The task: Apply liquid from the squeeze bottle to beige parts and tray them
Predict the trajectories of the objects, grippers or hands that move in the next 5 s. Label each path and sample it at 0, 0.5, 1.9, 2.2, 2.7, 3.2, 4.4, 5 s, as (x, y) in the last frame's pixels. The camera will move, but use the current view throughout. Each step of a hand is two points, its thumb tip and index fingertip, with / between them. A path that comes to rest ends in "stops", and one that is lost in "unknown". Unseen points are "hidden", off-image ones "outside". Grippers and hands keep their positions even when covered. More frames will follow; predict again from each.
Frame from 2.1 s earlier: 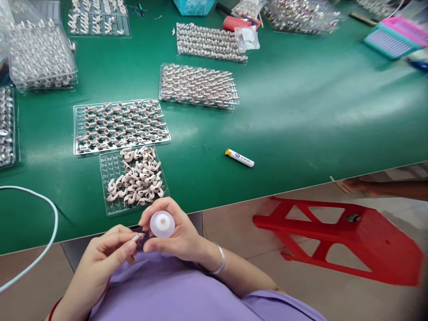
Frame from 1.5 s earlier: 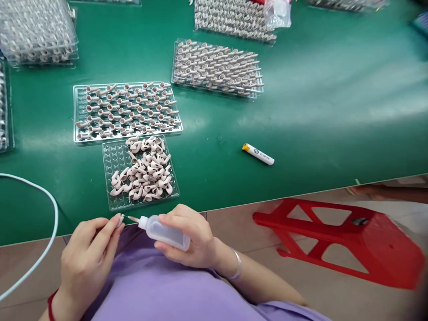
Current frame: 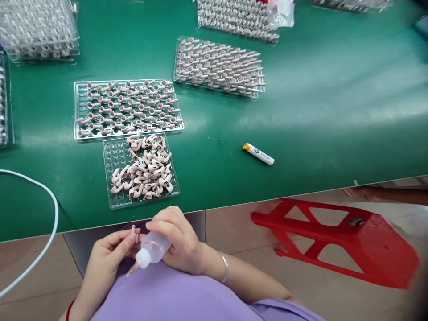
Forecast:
translucent squeeze bottle: (153, 248) (149, 245) (171, 244) (172, 240) (174, 240) (172, 226) (157, 252) (153, 246)
beige earbud shell: (134, 233) (135, 228) (147, 246) (149, 248) (150, 250) (152, 252) (141, 234) (141, 228)
left hand: (138, 236)/(141, 232) (138, 228)/(142, 230) (148, 246)/(156, 251) (149, 247)/(154, 264) (149, 252)/(151, 275) (151, 253)/(154, 275) (145, 231)/(148, 231) (148, 225)/(149, 224)
right hand: (151, 236)/(146, 228) (150, 231)/(145, 231) (149, 254)/(159, 233) (151, 257)/(160, 231) (153, 259)/(162, 232) (155, 252)/(159, 227) (152, 238)/(152, 238) (156, 229)/(149, 232)

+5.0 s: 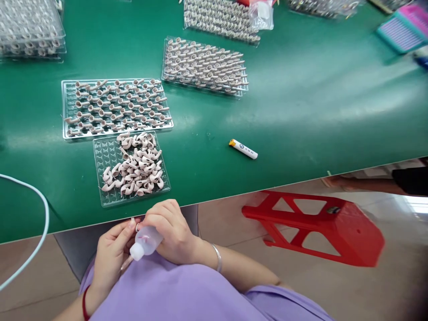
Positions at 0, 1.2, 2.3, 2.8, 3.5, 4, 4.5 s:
translucent squeeze bottle: (146, 242) (182, 199) (185, 197) (179, 196) (161, 214) (161, 222) (159, 222)
beige earbud shell: (133, 224) (62, 108) (71, 110) stops
beige earbud shell: hidden hidden hidden (96, 174) (116, 211) stops
left hand: (141, 221)/(142, 221) (61, 105)/(64, 107) (84, 139)/(82, 142) (102, 177)/(96, 178) (111, 219)/(118, 211) stops
right hand: (148, 225)/(142, 228) (161, 201)/(170, 196) (163, 200)/(173, 195) (158, 202)/(168, 195) (152, 230)/(159, 203) (152, 234)/(153, 209) (151, 233)/(152, 209)

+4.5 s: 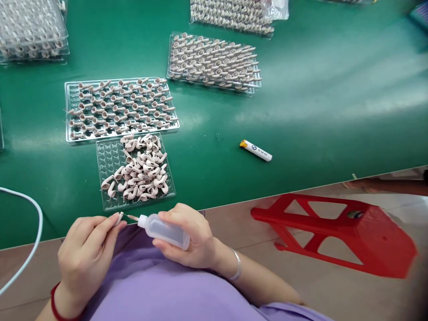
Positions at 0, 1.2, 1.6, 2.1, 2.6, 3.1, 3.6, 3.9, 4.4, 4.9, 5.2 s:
translucent squeeze bottle: (165, 231) (147, 251) (146, 250) (146, 249) (157, 249) (188, 207) (184, 207) (180, 206) (180, 205) stops
beige earbud shell: (120, 218) (134, 233) (135, 230) (135, 229) (135, 233) (127, 233) (105, 176) (51, 89) (63, 100) (64, 98) (71, 102)
left hand: (117, 223)/(120, 215) (137, 236)/(139, 235) (136, 233)/(140, 230) (138, 229)/(139, 226) (140, 237)/(138, 234) (131, 238)/(130, 231) (103, 172)/(99, 167) (48, 87)/(52, 93) (55, 96)/(60, 101) (66, 92)/(59, 99) (106, 154)/(102, 160)
right hand: (157, 241)/(157, 217) (150, 233)/(144, 235) (149, 233)/(144, 234) (151, 232)/(144, 233) (155, 234)/(151, 233) (171, 209)/(177, 198) (169, 206)/(174, 198) stops

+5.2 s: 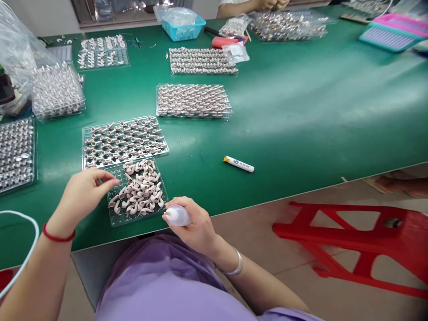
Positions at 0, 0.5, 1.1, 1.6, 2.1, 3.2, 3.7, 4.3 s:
translucent squeeze bottle: (178, 215) (177, 217) (170, 228) (159, 237) (160, 243) (162, 238) (149, 260) (150, 261)
beige earbud shell: hidden (124, 193) (126, 224) (122, 238) (124, 237) (124, 247) (138, 245) (139, 242)
left hand: (116, 178)/(113, 183) (126, 194)/(122, 199) (123, 230)/(124, 223) (119, 245)/(122, 236) (122, 242)/(124, 234) (122, 253)/(126, 239) (140, 247)/(145, 247) (144, 243)/(147, 245)
right hand: (166, 216)/(170, 209) (168, 218)/(170, 210) (162, 245)/(162, 217) (155, 254)/(155, 227) (155, 257)/(152, 230) (158, 252)/(155, 225) (150, 245)/(146, 245) (152, 245)/(147, 247)

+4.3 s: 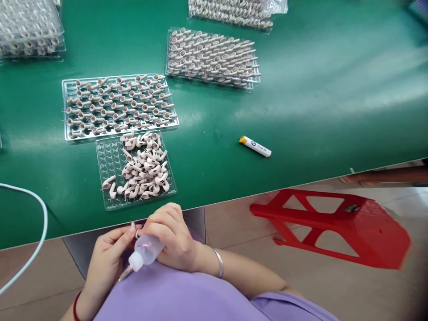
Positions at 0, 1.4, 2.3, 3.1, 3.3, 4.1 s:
translucent squeeze bottle: (147, 250) (173, 244) (151, 246) (171, 237) (184, 215) (179, 207)
beige earbud shell: (134, 228) (160, 273) (139, 226) (135, 231) (132, 231) (56, 85)
left hand: (140, 230)/(143, 230) (161, 274)/(161, 299) (142, 230)/(147, 225) (137, 236)/(138, 233) (131, 236)/(134, 234) (61, 81)/(55, 80)
right hand: (149, 231)/(144, 234) (163, 293)/(162, 241) (154, 230)/(148, 232) (156, 230)/(161, 225) (166, 213)/(174, 206) (177, 198)/(176, 200)

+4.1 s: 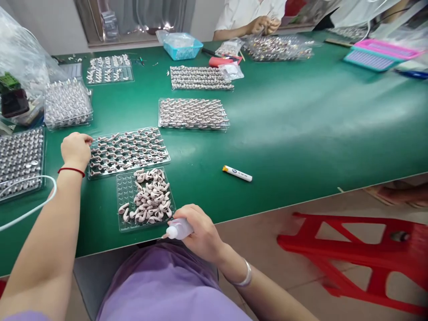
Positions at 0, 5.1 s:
left hand: (94, 139)/(91, 138) outside
right hand: (177, 221)/(176, 222) outside

